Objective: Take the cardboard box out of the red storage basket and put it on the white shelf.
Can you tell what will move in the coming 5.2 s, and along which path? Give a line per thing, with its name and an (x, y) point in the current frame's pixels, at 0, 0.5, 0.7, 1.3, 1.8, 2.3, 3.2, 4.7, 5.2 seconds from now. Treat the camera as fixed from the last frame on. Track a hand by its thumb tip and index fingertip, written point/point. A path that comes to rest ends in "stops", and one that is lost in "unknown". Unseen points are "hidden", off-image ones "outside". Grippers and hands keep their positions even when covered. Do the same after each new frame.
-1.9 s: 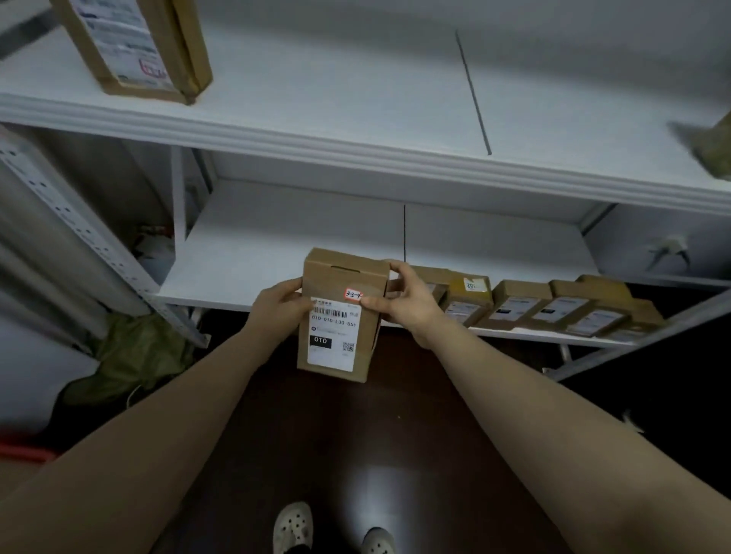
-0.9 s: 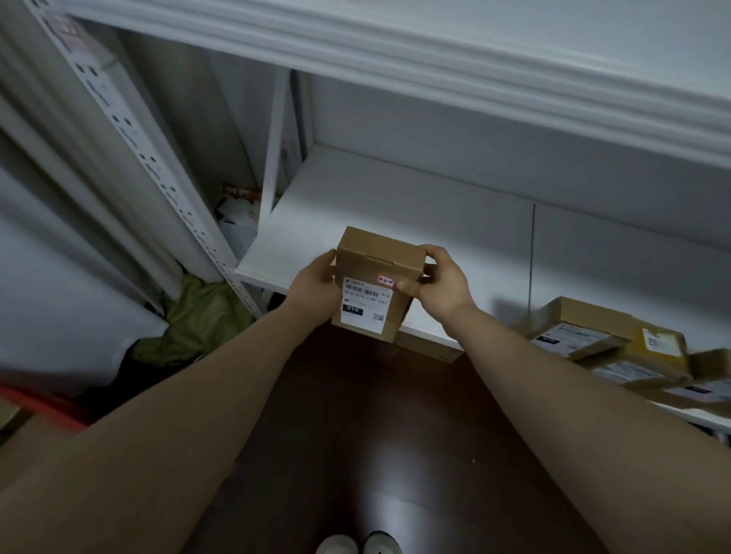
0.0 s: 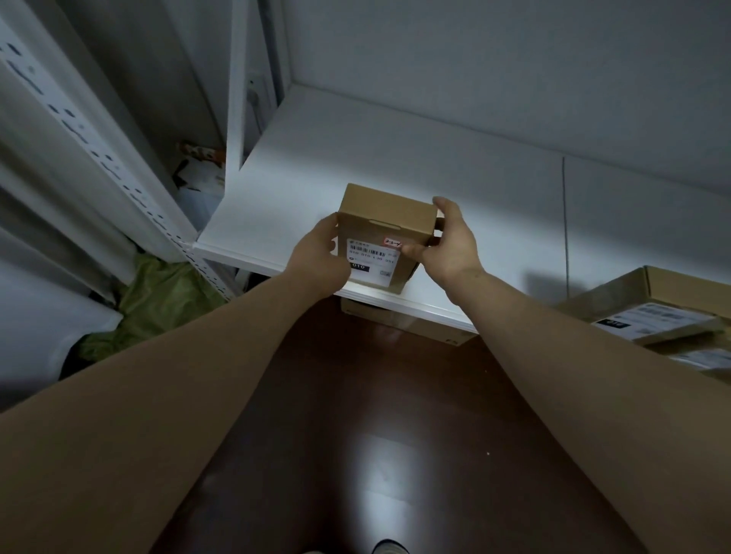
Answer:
left hand: (337, 267)/(345, 216) (343, 267)/(354, 218) (345, 261)/(356, 215) (349, 262)/(335, 207) (334, 294)/(315, 240) outside/(90, 468) unknown
right hand: (402, 248)/(428, 198) (398, 248)/(426, 193) (399, 242)/(425, 189) (400, 247)/(446, 208) (401, 282)/(463, 251) (191, 538)/(253, 382) unknown

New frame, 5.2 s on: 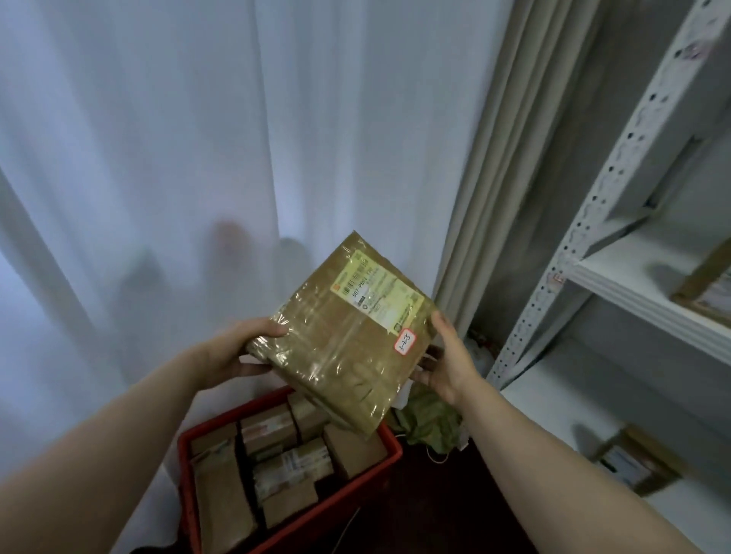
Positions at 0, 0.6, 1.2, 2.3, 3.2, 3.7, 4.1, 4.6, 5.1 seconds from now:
large taped cardboard box with printed characters: (346, 332) (443, 264) (542, 261) outside outside outside outside outside outside
left hand: (284, 337)/(292, 333) (385, 257)/(378, 249) (514, 301)/(487, 241) outside outside outside outside outside outside
right hand: (429, 311)/(424, 309) (518, 294)/(529, 297) (606, 309)/(611, 301) outside outside outside outside outside outside

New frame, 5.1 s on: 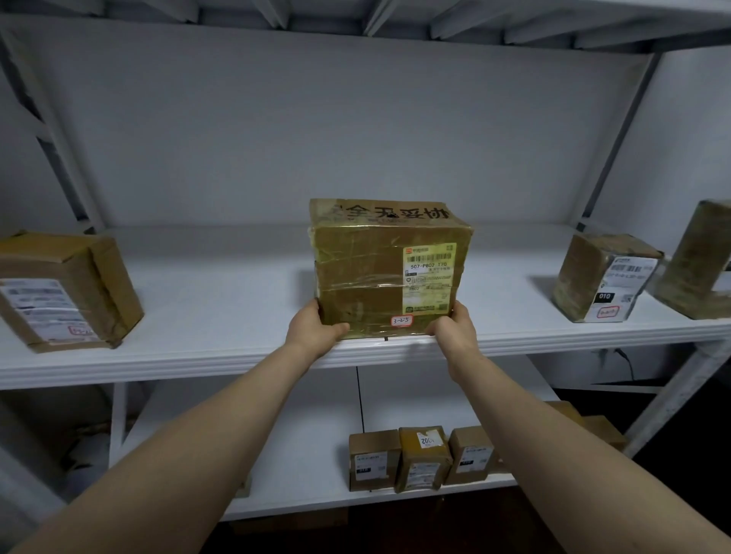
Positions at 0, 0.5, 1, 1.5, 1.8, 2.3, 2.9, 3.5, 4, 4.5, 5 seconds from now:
left hand: (349, 323)/(332, 303) (341, 340)/(327, 311) (269, 428)/(241, 396) outside unknown
right hand: (430, 329)/(434, 300) (432, 339)/(454, 310) (325, 407)/(348, 373) outside unknown

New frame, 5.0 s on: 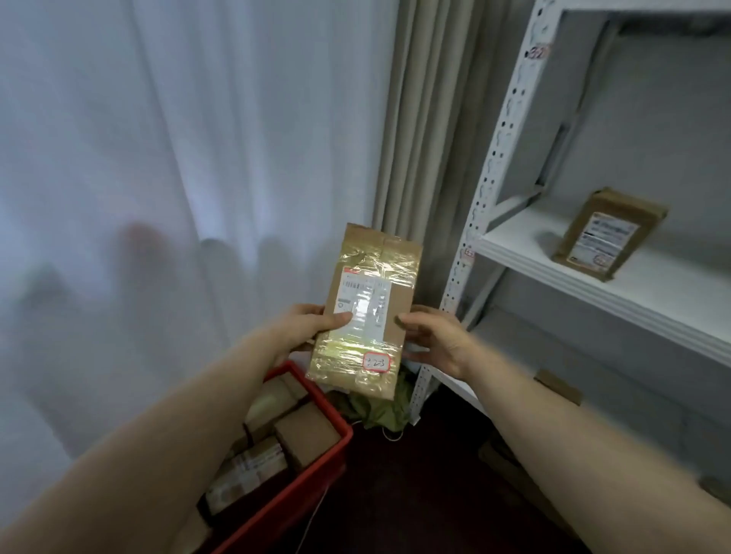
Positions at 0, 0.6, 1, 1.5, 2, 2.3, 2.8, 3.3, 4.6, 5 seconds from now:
tall taped cardboard box with yellow-white label: (365, 311) (466, 302) (522, 308) (613, 355) (698, 407) outside outside (706, 385) outside outside
left hand: (351, 319)/(344, 320) (452, 314)/(440, 315) (506, 320)/(493, 316) (600, 357)/(583, 360) (678, 413)/(657, 393) (717, 414)/(705, 393) (723, 400)/(709, 382) (688, 378)/(679, 368) (631, 294)/(634, 281) (633, 239)/(638, 233)
right hand: (390, 318)/(396, 310) (497, 331)/(492, 303) (549, 339)/(548, 308) (644, 375)/(637, 355) outside outside outside outside outside outside

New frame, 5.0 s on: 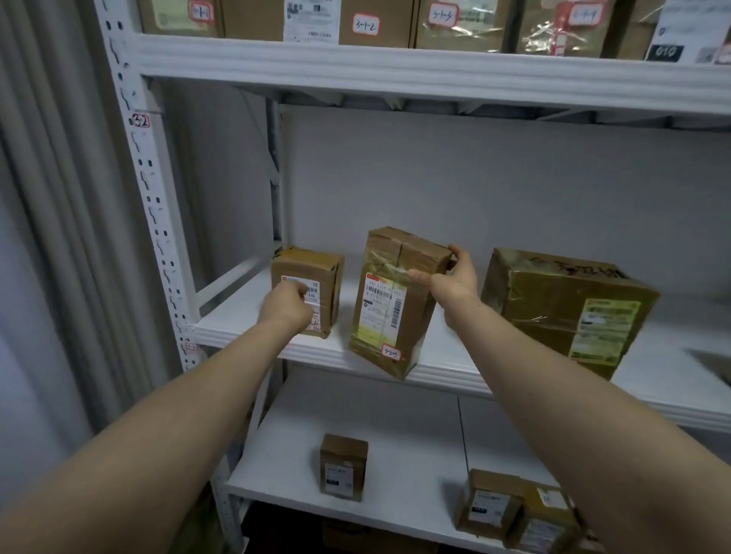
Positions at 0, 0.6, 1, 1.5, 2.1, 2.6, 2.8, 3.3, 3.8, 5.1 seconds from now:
tall taped cardboard box with yellow-white label: (397, 300) (370, 285) (367, 284) (356, 280) (347, 281) (351, 279) (351, 279) (351, 279) (351, 279) hidden
small cardboard box with yellow tape on top: (310, 290) (307, 296) (305, 297) (282, 294) (260, 306) (270, 350) (272, 378) (277, 425) (319, 502) (370, 550)
left hand: (298, 304)/(307, 294) (300, 286)/(301, 236) (304, 295)/(317, 241) (289, 291)/(296, 254) (269, 301)/(272, 262) (281, 323)/(267, 306) (277, 350)/(262, 336) (291, 399)/(278, 380) (320, 473)/(304, 444) outside/(325, 531)
right hand: (405, 267)/(447, 245) (381, 259)/(418, 236) (370, 311)/(385, 284) (357, 315)/(373, 290) (346, 314)/(365, 300) (350, 328)/(357, 326) (324, 338)/(325, 347) (300, 423)/(294, 405) (340, 488)/(337, 458) (390, 539)/(396, 527)

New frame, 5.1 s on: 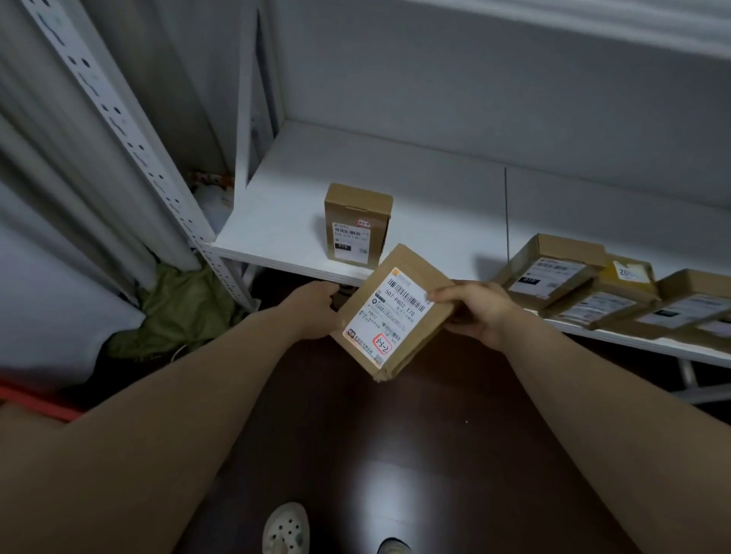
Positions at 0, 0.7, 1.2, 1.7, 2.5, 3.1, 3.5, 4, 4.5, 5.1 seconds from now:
small cardboard box with yellow tape on top: (392, 312) (401, 311) (370, 303) (299, 283) (275, 212) (291, 215) (290, 217) (300, 210) (300, 210) hidden
left hand: (344, 318)/(334, 290) (348, 325)/(351, 330) (317, 315)/(314, 316) (279, 272)/(271, 207) (250, 220)/(245, 180) (266, 222)/(250, 179) (254, 225)/(234, 182) (193, 271)/(185, 251) outside outside
right hand: (426, 301)/(433, 289) (438, 306)/(445, 299) (403, 292)/(405, 284) (301, 280)/(323, 229) (270, 222)/(271, 171) (287, 223)/(292, 176) (283, 226)/(296, 172) (214, 283)/(209, 218) outside outside

